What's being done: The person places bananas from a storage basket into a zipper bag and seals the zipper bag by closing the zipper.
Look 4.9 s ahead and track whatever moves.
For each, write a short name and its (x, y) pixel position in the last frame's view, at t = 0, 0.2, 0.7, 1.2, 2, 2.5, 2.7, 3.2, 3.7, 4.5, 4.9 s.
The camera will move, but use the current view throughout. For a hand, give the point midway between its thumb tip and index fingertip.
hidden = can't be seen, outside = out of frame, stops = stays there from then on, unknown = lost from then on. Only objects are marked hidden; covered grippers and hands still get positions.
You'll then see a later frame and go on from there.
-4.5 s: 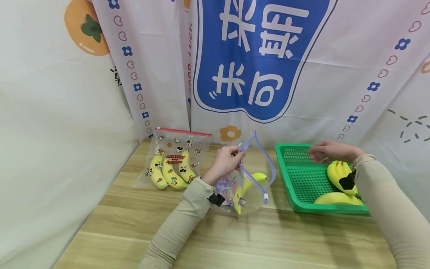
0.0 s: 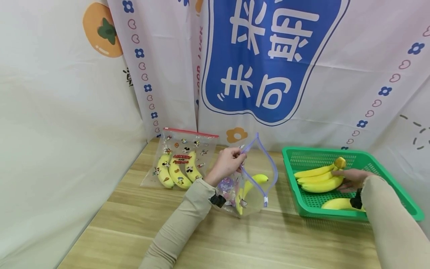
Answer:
bunch of yellow bananas: (321, 178) (321, 177) (319, 175) (321, 173) (316, 157) (302, 156) (295, 156) (283, 159) (276, 163) (262, 172) (259, 177)
right hand: (326, 177) (324, 175) (325, 170) (325, 165) (320, 149) (307, 143) (302, 142) (293, 143) (287, 145) (267, 157) (260, 163)

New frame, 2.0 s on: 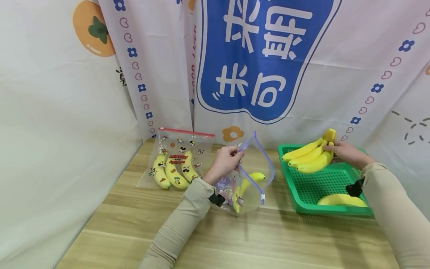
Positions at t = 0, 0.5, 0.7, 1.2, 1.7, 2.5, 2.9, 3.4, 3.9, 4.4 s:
bunch of yellow bananas: (311, 155) (297, 154) (290, 154) (279, 157) (272, 161) (258, 171) (256, 176) (251, 176) (251, 177) (248, 178)
left hand: (237, 156) (238, 155) (238, 155) (238, 155) (239, 155) (241, 153) (241, 152) (241, 149) (243, 147) (244, 143)
right hand: (315, 146) (302, 140) (297, 140) (289, 141) (282, 143) (263, 156) (256, 162) (253, 166) stops

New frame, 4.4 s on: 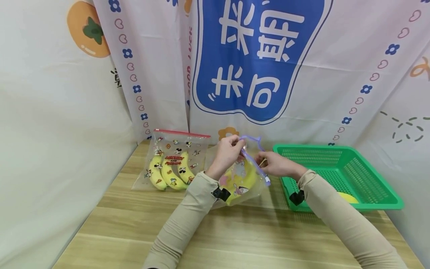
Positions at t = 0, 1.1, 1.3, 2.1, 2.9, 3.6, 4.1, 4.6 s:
bunch of yellow bananas: (244, 177) (239, 186) stops
single yellow banana: (347, 198) (347, 198) (347, 198) (347, 198) (332, 191) (321, 186) (315, 182) (316, 184)
left hand: (240, 143) (239, 152) stops
right hand: (249, 169) (283, 161) (292, 160) (322, 182) unknown

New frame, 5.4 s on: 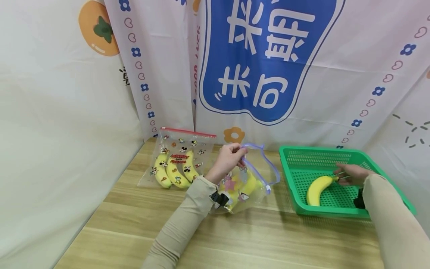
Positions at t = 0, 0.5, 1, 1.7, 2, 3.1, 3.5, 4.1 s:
single yellow banana: (317, 187) (314, 185) (311, 185) (309, 186) (309, 185) (306, 184) (305, 182) (306, 177)
right hand: (328, 169) (323, 164) (314, 170) (310, 174) (307, 174) (301, 168) (298, 169) (301, 161)

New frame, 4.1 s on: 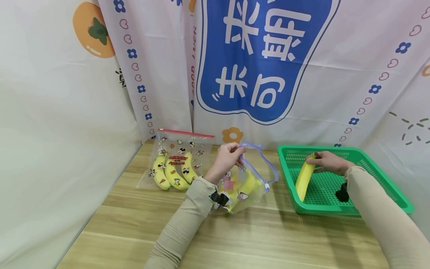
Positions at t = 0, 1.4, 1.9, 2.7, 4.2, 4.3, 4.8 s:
single yellow banana: (305, 176) (286, 159) (277, 162) (263, 169) (251, 174) (252, 174) (250, 177)
right hand: (300, 160) (293, 144) (280, 148) (260, 161) (251, 171) stops

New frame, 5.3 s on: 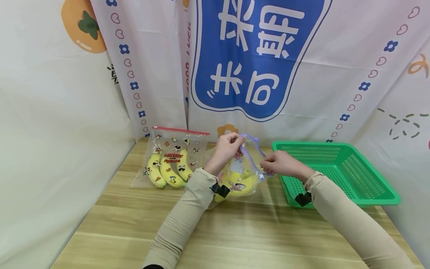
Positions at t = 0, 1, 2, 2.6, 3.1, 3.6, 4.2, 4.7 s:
clear zipper bag with purple zip: (240, 171) (244, 169) (242, 166) (241, 165) (244, 164) (243, 159) stops
left hand: (238, 141) (236, 134) (221, 124) (218, 130) (210, 132) (207, 130) (207, 128) (203, 128)
right hand: (256, 167) (260, 168) (262, 147) (262, 146) (271, 140) stops

